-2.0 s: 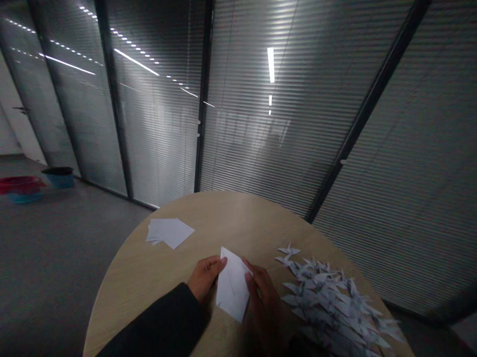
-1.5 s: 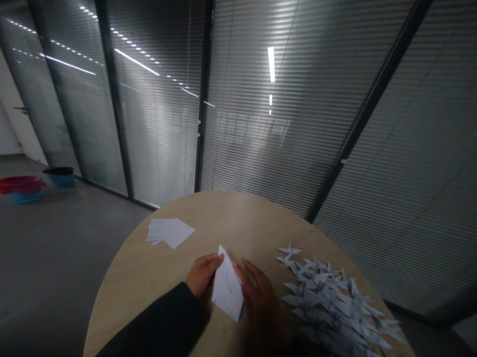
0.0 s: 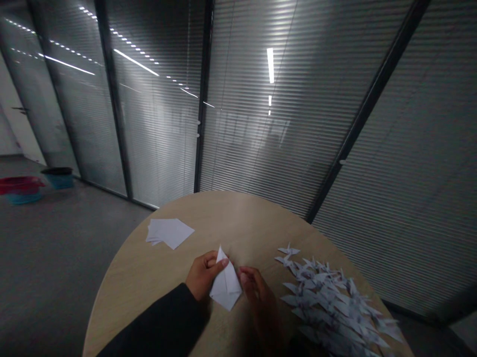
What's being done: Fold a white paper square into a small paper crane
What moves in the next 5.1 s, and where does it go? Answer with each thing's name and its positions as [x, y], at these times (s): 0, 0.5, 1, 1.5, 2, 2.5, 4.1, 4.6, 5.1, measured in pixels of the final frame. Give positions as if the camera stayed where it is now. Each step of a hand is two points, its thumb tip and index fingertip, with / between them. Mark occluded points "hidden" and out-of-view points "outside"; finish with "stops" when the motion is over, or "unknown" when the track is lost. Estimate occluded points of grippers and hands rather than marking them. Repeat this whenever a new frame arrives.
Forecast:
partly folded white paper: [226, 284] [227, 292] [229, 293] [228, 291] [229, 291] [228, 297] [225, 300] stops
left hand: [231, 259]/[229, 262] [235, 266]/[232, 267] [239, 276]/[234, 259] [236, 274]/[233, 256] [236, 275]/[233, 256] [238, 269]/[233, 260] [226, 251]/[225, 270] [231, 259]/[225, 265] [230, 258]/[223, 267]
right hand: [244, 275]/[239, 272] [233, 281]/[239, 299] [235, 281]/[239, 297] [233, 284]/[232, 293] [230, 287]/[229, 293] [227, 295]/[225, 296] [225, 302]/[222, 302] stops

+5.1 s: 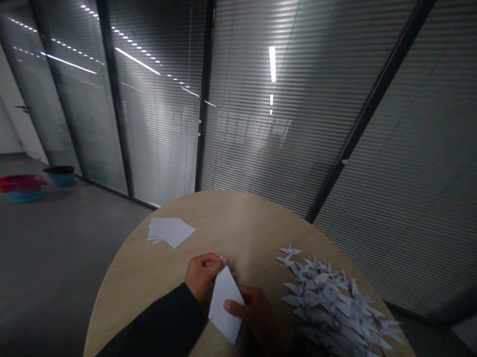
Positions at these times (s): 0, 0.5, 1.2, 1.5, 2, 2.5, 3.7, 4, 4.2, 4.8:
partly folded white paper: [225, 302] [224, 302] [224, 303] [228, 298] [227, 299] [226, 302] [226, 305] [227, 305] [226, 306] [226, 312]
left hand: [232, 258]/[224, 267] [231, 255]/[225, 269] [229, 255]/[224, 269] [236, 262]/[230, 272] [236, 264]/[227, 277] [240, 272]/[229, 280] [243, 282]/[235, 274] [242, 280]/[235, 271] [239, 271]/[231, 266] [242, 277]/[234, 273]
right hand: [224, 303]/[223, 305] [224, 306]/[221, 305] [224, 306]/[222, 307] [227, 297]/[224, 297] [227, 298]/[223, 299] [236, 282]/[235, 291] [234, 286]/[236, 298] [234, 287]/[236, 298] [233, 289]/[236, 299] [233, 284]/[231, 290]

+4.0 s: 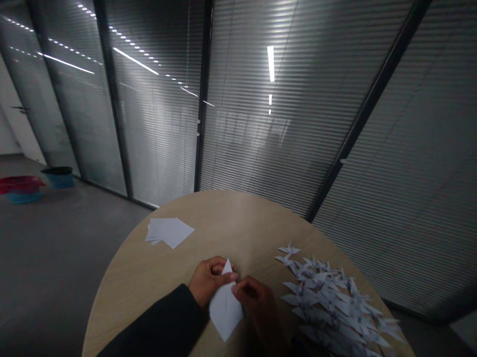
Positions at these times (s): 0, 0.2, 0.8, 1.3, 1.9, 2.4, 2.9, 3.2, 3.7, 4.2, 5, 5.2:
partly folded white paper: [226, 304] [225, 305] [225, 312] [228, 317] [227, 312] [227, 311] [226, 303] [226, 302] [227, 303] [225, 296] [225, 290] [226, 288]
left hand: [241, 279]/[234, 271] [238, 270]/[231, 265] [241, 277]/[233, 272] [240, 271]/[232, 279] [236, 264]/[229, 271] [244, 281]/[240, 279] [240, 272]/[237, 280] [237, 269]/[236, 275] [236, 269]/[235, 273] [232, 261]/[230, 265] [229, 255]/[227, 256] [229, 255]/[227, 256]

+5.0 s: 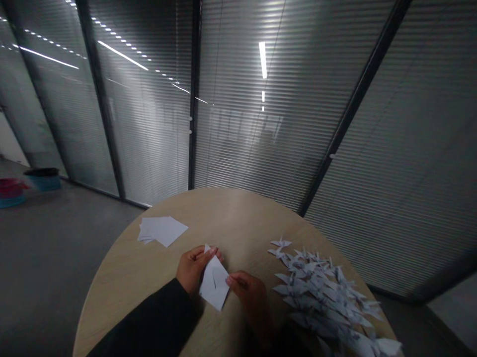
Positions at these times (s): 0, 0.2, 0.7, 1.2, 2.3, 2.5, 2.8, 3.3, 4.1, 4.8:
partly folded white paper: [215, 283] [216, 281] [228, 272] [231, 267] [232, 275] [231, 274] [232, 275] [233, 279] [227, 277] [228, 277]
left hand: [218, 249]/[217, 251] [218, 249]/[217, 251] [227, 257]/[217, 238] [232, 276]/[224, 240] [223, 260]/[225, 248] [222, 257]/[224, 247] [224, 256]/[225, 248] [228, 267]/[225, 253] [223, 259]/[219, 258] [221, 258]/[220, 253]
right hand: [228, 278]/[222, 282] [230, 276]/[225, 282] [244, 270]/[244, 283] [248, 269]/[247, 281] [229, 282]/[240, 252] [237, 279]/[239, 253] [247, 270]/[249, 251] [246, 267]/[242, 260] [240, 269]/[237, 260] [241, 273]/[242, 263]

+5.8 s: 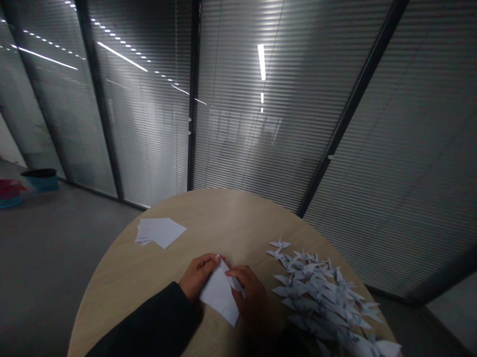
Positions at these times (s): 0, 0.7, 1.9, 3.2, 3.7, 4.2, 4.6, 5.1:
partly folded white paper: [221, 293] [220, 296] [227, 308] [229, 298] [234, 293] [232, 300] [232, 294] [234, 287]
left hand: [224, 258]/[226, 263] [224, 256]/[222, 269] [230, 273]/[229, 274] [229, 267]/[226, 267] [223, 258]/[226, 272] [230, 283]/[225, 281] [229, 279]/[226, 273] [230, 273]/[231, 267]
right hand: [238, 292]/[225, 277] [238, 298]/[221, 277] [237, 273]/[233, 271] [235, 279]/[231, 273] [242, 270]/[241, 272] [236, 277]/[233, 265] [239, 274]/[238, 262] [244, 274]/[240, 269]

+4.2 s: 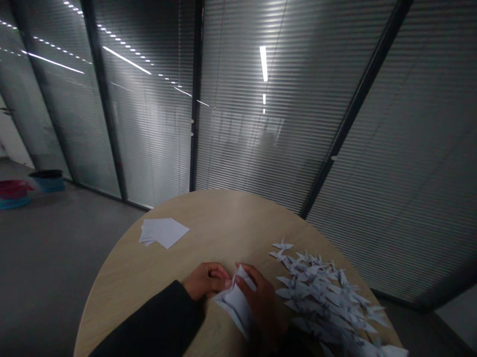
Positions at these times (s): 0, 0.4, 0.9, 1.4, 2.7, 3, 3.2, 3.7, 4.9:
partly folded white paper: [236, 300] [235, 295] [237, 287] [241, 286] [230, 262] [230, 265] [231, 266] [233, 270] [233, 287]
left hand: [233, 284]/[228, 282] [233, 279]/[229, 273] [233, 273]/[234, 268] [235, 273]/[234, 266] [226, 255]/[218, 251] [227, 259]/[219, 252] [228, 262]/[219, 252] [233, 270]/[226, 257] [233, 276]/[233, 266]
right hand: [239, 277]/[236, 266] [242, 275]/[241, 263] [247, 274]/[243, 270] [247, 271]/[244, 262] [256, 261]/[245, 257] [248, 267]/[243, 264] [244, 269]/[242, 267] [240, 273]/[244, 265] [237, 276]/[240, 270]

